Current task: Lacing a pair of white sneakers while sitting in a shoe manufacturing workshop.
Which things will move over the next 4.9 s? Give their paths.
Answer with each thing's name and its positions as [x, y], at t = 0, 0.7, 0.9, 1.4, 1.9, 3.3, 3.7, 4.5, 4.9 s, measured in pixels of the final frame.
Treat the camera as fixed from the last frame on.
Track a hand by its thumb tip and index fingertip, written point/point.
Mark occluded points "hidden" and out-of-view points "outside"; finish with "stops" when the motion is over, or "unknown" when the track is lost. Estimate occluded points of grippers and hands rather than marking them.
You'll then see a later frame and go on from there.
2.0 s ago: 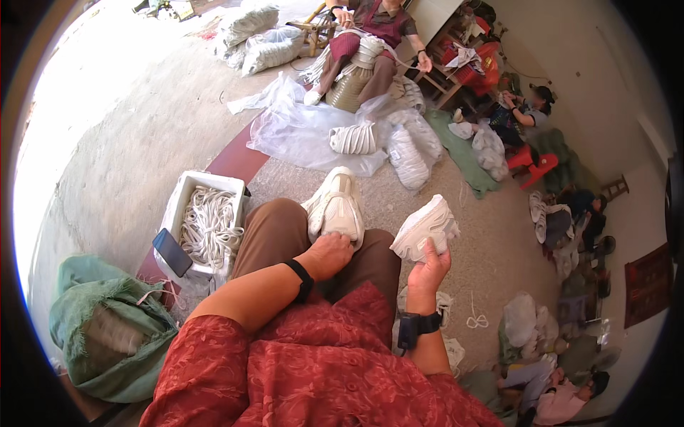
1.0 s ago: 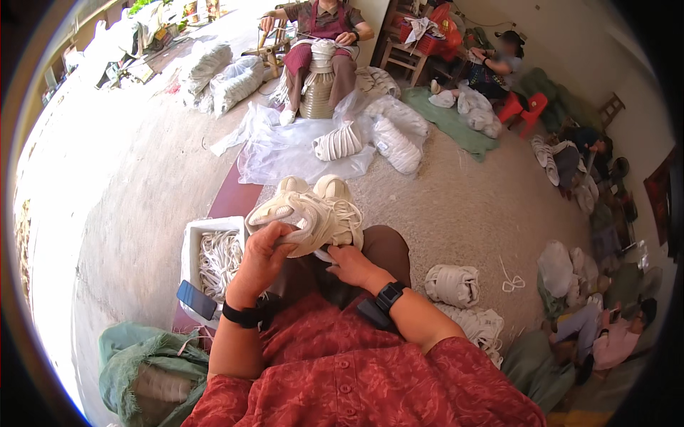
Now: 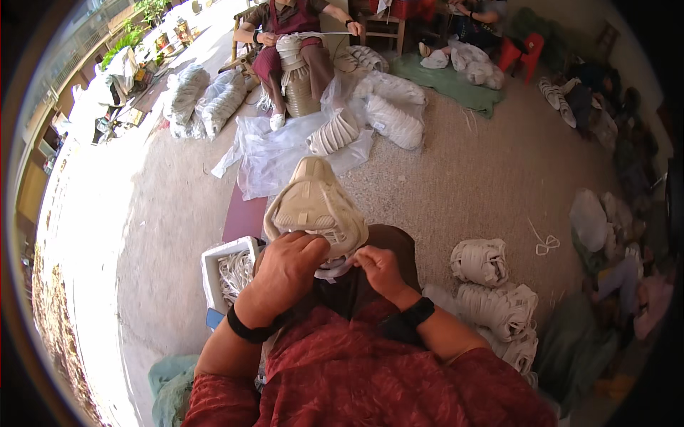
white sneaker upper: [315, 208] [317, 231] [324, 227] [324, 234] stops
white flat shoelace: hidden hidden hidden hidden [260, 300] [334, 280] [278, 289] [331, 281] [309, 276]
left hand: [319, 258]/[319, 255] [304, 243]/[293, 226] [307, 240]/[298, 224] [230, 286]/[233, 287] [269, 304]/[269, 308] unknown
right hand: [359, 256]/[355, 257] [323, 258]/[331, 225] [329, 260]/[338, 223] [399, 239]/[401, 229] [408, 234]/[409, 227] [368, 293]/[370, 287] [362, 279]/[368, 277] [340, 278]/[350, 280] [348, 259]/[357, 267]

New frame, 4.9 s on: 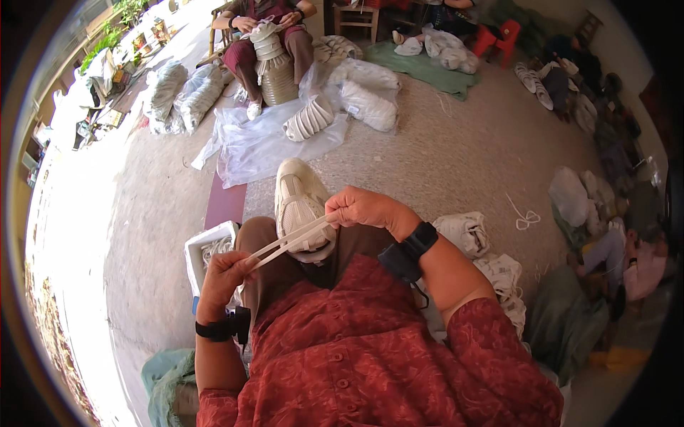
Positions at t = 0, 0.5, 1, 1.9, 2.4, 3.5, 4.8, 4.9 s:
white flat shoelace: [289, 240] [278, 253] [300, 228] [298, 205] [298, 203] [297, 200] stops
left hand: [252, 260]/[258, 265] [247, 256]/[237, 244] [305, 226]/[309, 229] [288, 209]/[287, 214] [293, 208]/[289, 209] [295, 205]/[292, 205] [127, 310]/[127, 311] [124, 315]/[125, 317]
right hand: [325, 221]/[335, 229] [311, 238]/[316, 240] [301, 234]/[305, 232] [307, 208]/[312, 203] [306, 203]/[309, 200] [305, 203]/[308, 200] [590, 216]/[590, 218] [507, 210]/[509, 212]

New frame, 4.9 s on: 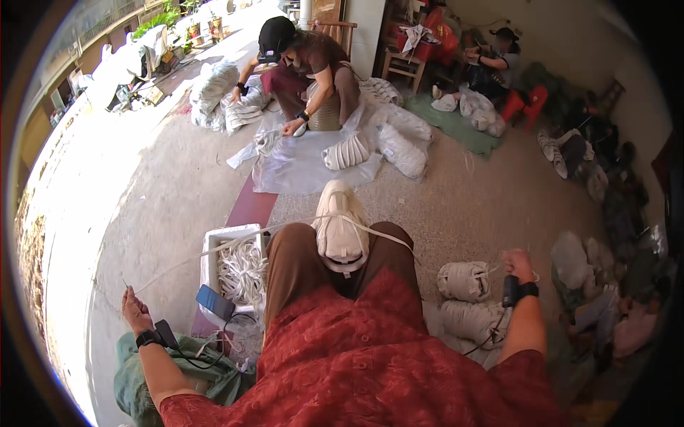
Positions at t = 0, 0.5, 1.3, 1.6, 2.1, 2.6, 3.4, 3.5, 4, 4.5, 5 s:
white flat shoelace: [340, 217] [331, 218] [327, 226] [326, 224] [298, 237] [336, 220] [334, 220] [335, 221] [325, 223] [333, 222] [332, 222]
left hand: [136, 285]/[137, 287] [235, 276]/[241, 274] [232, 338]/[232, 337] [237, 310]/[236, 313] [339, 231]/[340, 230] [342, 228]/[337, 228] [338, 228]/[337, 226] [339, 229]/[336, 227] [340, 233]/[342, 226] [340, 232]/[338, 230] [343, 240]/[340, 239]
right hand: [517, 254]/[518, 256] [358, 225]/[362, 223] [344, 215]/[346, 216] [344, 214]/[346, 216] [343, 227]/[342, 225] [346, 225]/[346, 226] [348, 225]/[346, 225] [347, 227]/[345, 226] [345, 226]/[345, 224] stops

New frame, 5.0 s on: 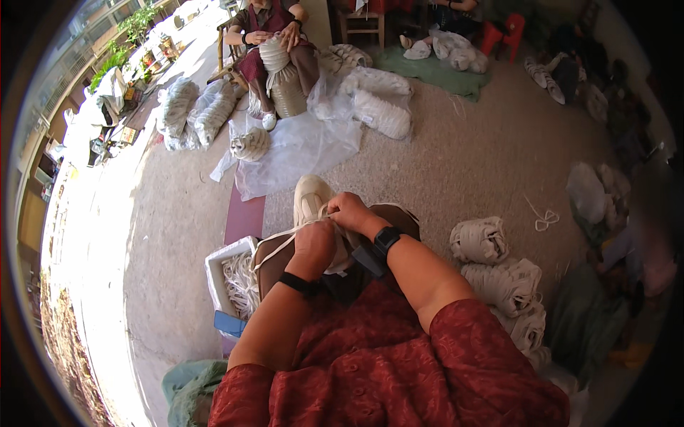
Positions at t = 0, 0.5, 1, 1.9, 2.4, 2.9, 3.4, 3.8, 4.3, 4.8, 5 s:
white flat shoelace: [315, 220] [300, 237] [293, 237] [309, 219] [309, 219] [317, 218] [321, 226] [315, 227] [311, 228] [308, 226] [305, 229]
left hand: [330, 237]/[328, 237] [314, 258]/[311, 259] [297, 260]/[296, 262] [308, 217]/[305, 216] [306, 219]/[304, 215] [311, 219]/[306, 220] [311, 228]/[309, 222] [310, 233]/[311, 229] stops
right hand: [332, 216]/[328, 214] [313, 236]/[302, 231] [304, 230]/[302, 228] [322, 230]/[313, 215] [322, 231]/[311, 216] [321, 223]/[321, 217] [317, 219]/[321, 216] [322, 226]/[323, 220] [319, 232]/[322, 230] [315, 233]/[317, 231] [310, 235]/[313, 231]

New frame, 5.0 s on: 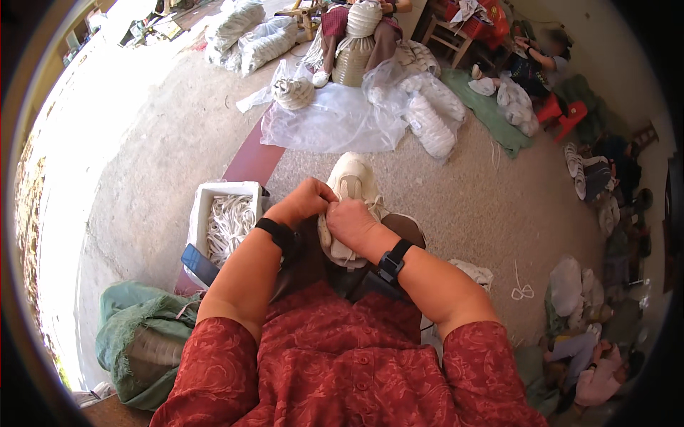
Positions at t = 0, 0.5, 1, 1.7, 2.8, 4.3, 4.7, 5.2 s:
white sneaker upper: [351, 205] [347, 208] [348, 206] [359, 218] [351, 208] stops
white flat shoelace: [331, 206] [336, 229] [358, 217] [350, 231] [531, 173] [521, 212] [519, 218] [538, 197]
left hand: [331, 210]/[336, 205] [330, 213]/[330, 208] [345, 251]/[343, 247] [344, 231]/[345, 227] [347, 223]/[344, 214] [337, 185]/[339, 186] [333, 176]/[335, 182] [327, 178]/[325, 177]
right hand: [335, 214]/[339, 211] [360, 292]/[371, 296] [402, 212]/[399, 220] [353, 229]/[350, 232] unknown

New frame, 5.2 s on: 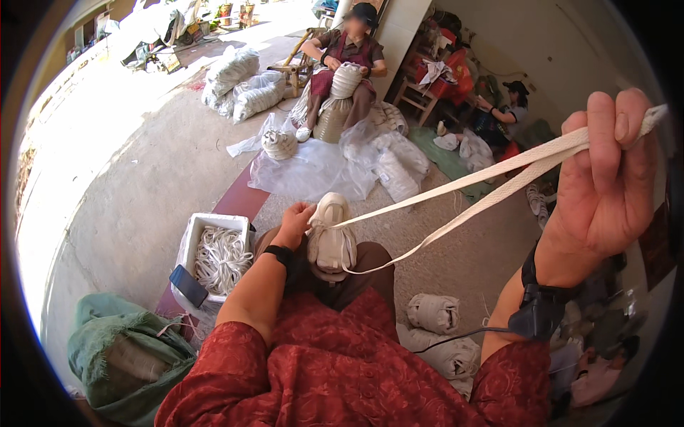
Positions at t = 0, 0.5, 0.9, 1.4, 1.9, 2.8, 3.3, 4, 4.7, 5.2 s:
white flat shoelace: [460, 186] [335, 224] [321, 245] [323, 243] [329, 280] [343, 279] [340, 274] [330, 236] stops
left hand: [314, 209]/[313, 209] [343, 270]/[341, 268] [345, 272]/[335, 272] [346, 266]/[340, 271] [364, 296]/[358, 317] [379, 335]/[372, 324] [376, 330]/[368, 319] [142, 294]/[150, 299] [319, 226]/[313, 223] [239, 253]/[237, 253]
right hand: [636, 137]/[627, 142] [343, 174]/[332, 133] [346, 228]/[347, 221] [346, 219]/[348, 228] [323, 221]/[337, 226] [328, 245]/[333, 234] [328, 237]/[325, 232] [442, 264]/[439, 273] [356, 247]/[356, 245] [403, 263]/[403, 263]

